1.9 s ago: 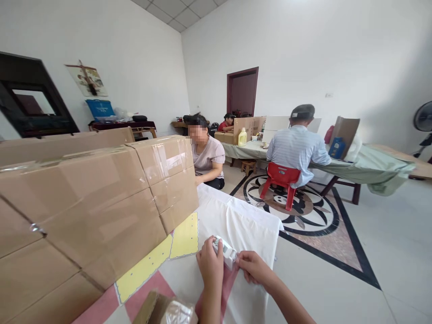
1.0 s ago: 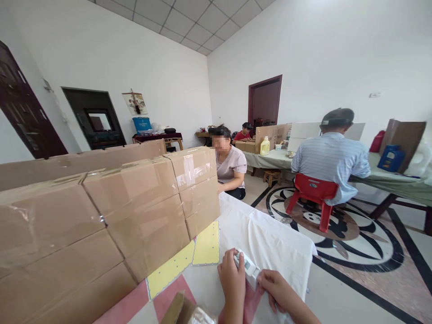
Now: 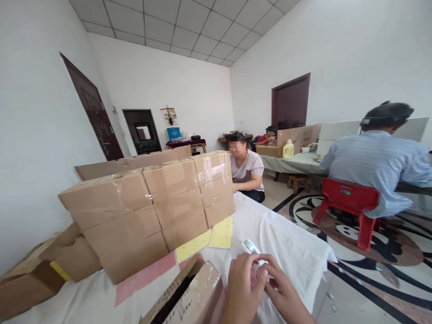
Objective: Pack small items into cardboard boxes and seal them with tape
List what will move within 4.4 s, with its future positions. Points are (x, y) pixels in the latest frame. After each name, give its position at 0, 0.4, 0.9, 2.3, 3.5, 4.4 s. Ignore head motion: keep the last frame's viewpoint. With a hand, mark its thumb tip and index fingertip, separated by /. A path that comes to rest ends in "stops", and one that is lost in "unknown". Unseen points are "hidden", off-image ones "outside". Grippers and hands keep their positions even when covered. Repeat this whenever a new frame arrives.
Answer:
small cardboard box with torn print: (188, 295) (188, 295) (188, 295) outside outside outside
strip of clear tape: (261, 265) (243, 300) outside outside outside outside
left hand: (261, 270)/(263, 261) (240, 307)/(246, 309) outside (168, 322)/outside outside outside
right hand: (258, 275)/(255, 283) (244, 306)/(240, 315) outside (195, 284)/(184, 277) (195, 284)/(185, 275) (193, 288)/(185, 275)

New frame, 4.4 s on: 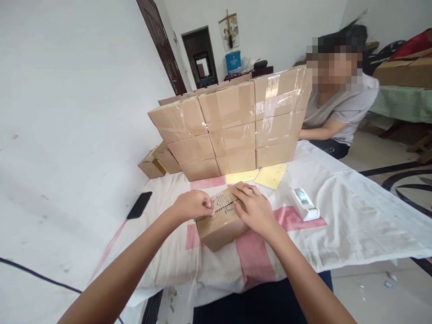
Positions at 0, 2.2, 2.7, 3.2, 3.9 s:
small cardboard box with torn print: (221, 219) (356, 160) (282, 144) hidden hidden
yellow snack box: (161, 167) (161, 167) (161, 167) (161, 159) (161, 149)
right hand: (237, 201)/(232, 191) (357, 159)/(391, 156) (241, 153)/(246, 153) (147, 166)/(151, 158) (148, 158)/(156, 150)

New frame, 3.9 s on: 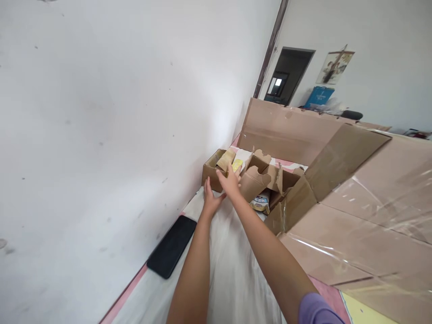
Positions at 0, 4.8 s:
open cardboard box with taped flaps: (217, 170) outside
yellow snack box: (237, 166) outside

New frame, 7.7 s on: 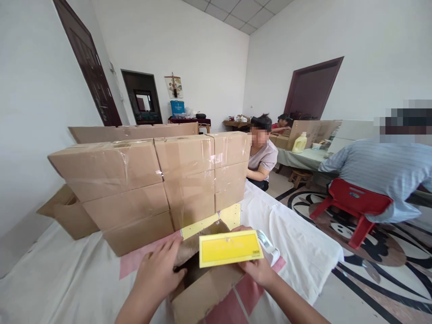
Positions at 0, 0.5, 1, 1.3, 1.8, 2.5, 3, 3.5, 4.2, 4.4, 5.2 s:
open cardboard box with taped flaps: (206, 281) (208, 272) (209, 255) (211, 253) (209, 256) (212, 246) (210, 248) (207, 252) (200, 255) (200, 256) (200, 259)
yellow snack box: (230, 248) (247, 234) (215, 236) (207, 246) (197, 258) (196, 259) (207, 253) (207, 253) (211, 247) (213, 248) (214, 251)
left hand: (176, 263)/(183, 237) (172, 268)/(182, 237) (176, 227)/(176, 222) (176, 225)/(176, 222) (178, 225)/(178, 222) (177, 226)/(179, 223) (178, 231)/(173, 217) (197, 265)/(199, 244) (200, 260)/(208, 248) (201, 260)/(210, 244) (203, 274)/(211, 246)
right hand: (238, 256)/(235, 236) (242, 253)/(238, 239) (231, 245)/(227, 228) (218, 245)/(212, 240) (212, 263)/(206, 252) (207, 253)/(193, 240) (235, 233)/(224, 218) (238, 238)/(230, 229) stops

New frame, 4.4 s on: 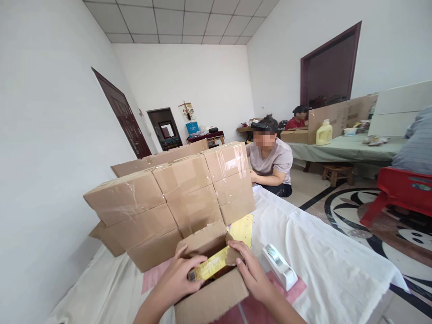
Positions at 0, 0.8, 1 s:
left hand: (200, 278)/(209, 261) (199, 294)/(208, 264) (193, 287)/(201, 261)

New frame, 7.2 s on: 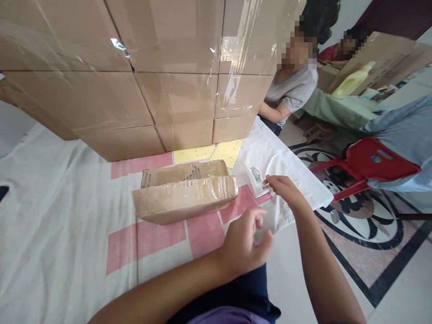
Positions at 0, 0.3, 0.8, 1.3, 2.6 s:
left hand: (265, 231)/(263, 214) (264, 198)/(262, 180) (259, 194)/(254, 176) (251, 186)/(246, 174) (251, 187)/(251, 182)
right hand: (265, 176)/(264, 186) (263, 179)/(268, 189) (259, 180)/(265, 187) (252, 175)/(256, 183) (257, 179)/(252, 181)

